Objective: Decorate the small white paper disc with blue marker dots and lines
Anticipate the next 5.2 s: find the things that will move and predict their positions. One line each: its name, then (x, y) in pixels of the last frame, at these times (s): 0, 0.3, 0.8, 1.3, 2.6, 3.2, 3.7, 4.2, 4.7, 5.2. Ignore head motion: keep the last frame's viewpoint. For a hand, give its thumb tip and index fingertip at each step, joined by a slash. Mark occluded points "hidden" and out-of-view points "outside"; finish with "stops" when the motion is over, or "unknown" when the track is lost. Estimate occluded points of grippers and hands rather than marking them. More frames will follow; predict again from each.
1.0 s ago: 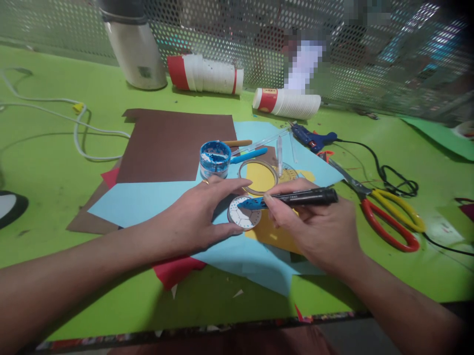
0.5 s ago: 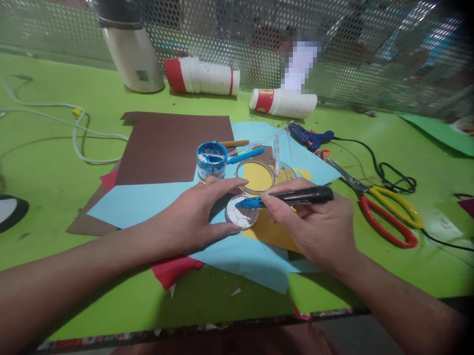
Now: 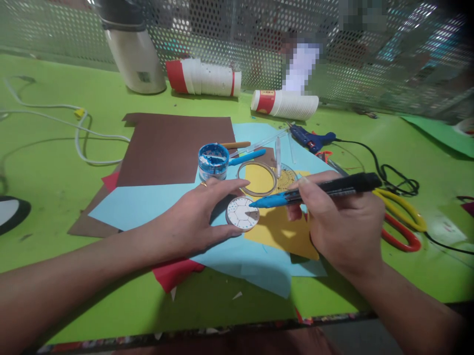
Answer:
black marker with blue tip: (315, 191) (313, 191) (311, 192) (342, 122) (308, 116) (285, 181) (288, 189) (282, 193) (279, 194) (277, 194)
left hand: (241, 229)/(245, 185) (240, 229)/(247, 182) (240, 227)/(249, 180) (238, 227)/(247, 186) (239, 230)/(247, 196) (240, 232)/(246, 179) stops
right hand: (298, 183)/(294, 193) (299, 181)/(292, 191) (297, 181)/(290, 189) (329, 113)/(320, 125) (312, 93)/(293, 120) (278, 172)/(277, 182) (277, 181)/(270, 188) (269, 185)/(264, 193) (264, 187)/(261, 194) (263, 188)/(260, 196)

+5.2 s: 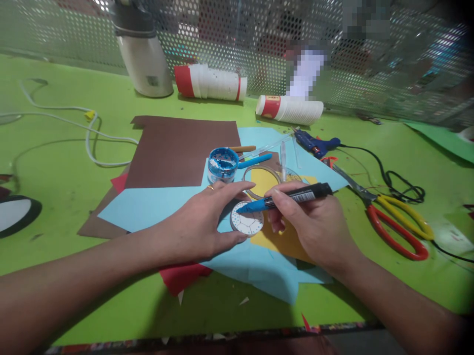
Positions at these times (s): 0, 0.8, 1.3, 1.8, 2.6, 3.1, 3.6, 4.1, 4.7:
black marker with blue tip: (285, 199) (287, 200) (296, 201) (289, 202) (287, 199) (299, 199) (291, 201) stops
right hand: (271, 193)/(267, 201) (275, 192)/(273, 201) (279, 193)/(275, 202) (272, 199)/(269, 203) (266, 194)/(269, 202) (282, 191)/(282, 201) (273, 197)/(273, 201) stops

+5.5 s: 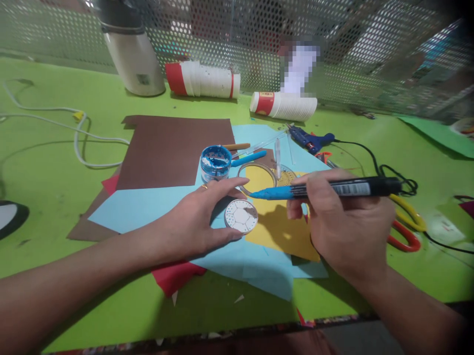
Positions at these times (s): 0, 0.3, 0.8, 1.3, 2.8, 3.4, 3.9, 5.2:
black marker with blue tip: (324, 189) (306, 194) (284, 204) (282, 205) (307, 187) (287, 198) (285, 202) (283, 210)
right hand: (302, 177)/(296, 190) (285, 189)/(278, 185) (264, 205)/(260, 202) (263, 204)/(261, 203) (292, 181)/(287, 183) (273, 197)/(267, 198) (267, 203)/(264, 203) (261, 210)/(257, 210)

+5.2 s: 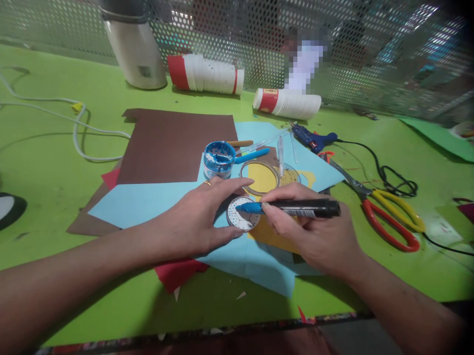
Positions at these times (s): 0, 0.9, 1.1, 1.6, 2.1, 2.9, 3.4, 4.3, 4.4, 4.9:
black marker with blue tip: (288, 208) (320, 200) (306, 203) (292, 205) (290, 205) (288, 207) (313, 197) (319, 190) (322, 190) (333, 148)
right hand: (266, 207)/(262, 207) (290, 192)/(286, 195) (282, 197)/(281, 199) (272, 202)/(271, 202) (269, 204)/(269, 204) (265, 205)/(270, 210) (286, 190)/(288, 197) (303, 186)/(293, 181) (308, 184)/(297, 179) (316, 139)/(309, 150)

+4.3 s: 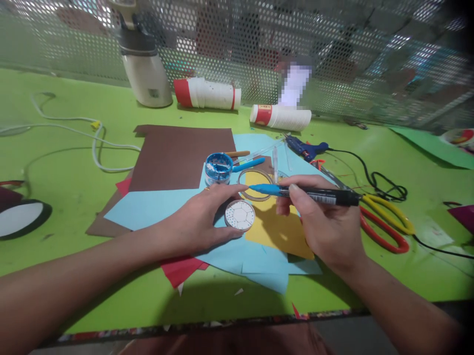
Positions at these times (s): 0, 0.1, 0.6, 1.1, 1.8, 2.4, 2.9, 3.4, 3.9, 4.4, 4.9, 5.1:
black marker with blue tip: (303, 193) (305, 193) (309, 158) (230, 154) (237, 144) (299, 166) (291, 188) (291, 183) (283, 193) (279, 196) (274, 196) (274, 197)
left hand: (242, 228)/(248, 187) (242, 231)/(248, 186) (239, 231)/(246, 192) (240, 230)/(251, 200) (241, 230)/(250, 199) (240, 232)/(248, 193) (241, 234)/(246, 185) (238, 235)/(248, 177) (240, 233)/(246, 184) stops
right hand: (290, 190)/(281, 186) (293, 188)/(284, 184) (294, 151)/(291, 159) (221, 163)/(215, 162) (223, 151)/(222, 156) (315, 137)/(297, 162) (283, 175)/(284, 186) (284, 167)/(283, 180) (277, 189)/(273, 194) (270, 190)/(267, 194) (264, 192)/(261, 199) (261, 193)/(260, 198)

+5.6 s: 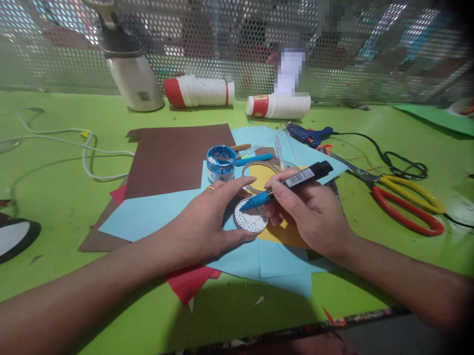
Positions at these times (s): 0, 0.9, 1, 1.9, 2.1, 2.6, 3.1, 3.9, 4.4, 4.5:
black marker with blue tip: (287, 186) (291, 184) (290, 185) (287, 185) (287, 187) (294, 185) (292, 186) (289, 184) (303, 185) (297, 188)
right hand: (273, 184)/(271, 190) (276, 183)/(274, 188) (277, 184)/(275, 189) (270, 184)/(271, 195) (269, 186)/(269, 197) (277, 183)/(278, 190) (274, 185)/(273, 192) (273, 182)/(273, 196) (286, 183)/(283, 189) (283, 186)/(280, 193)

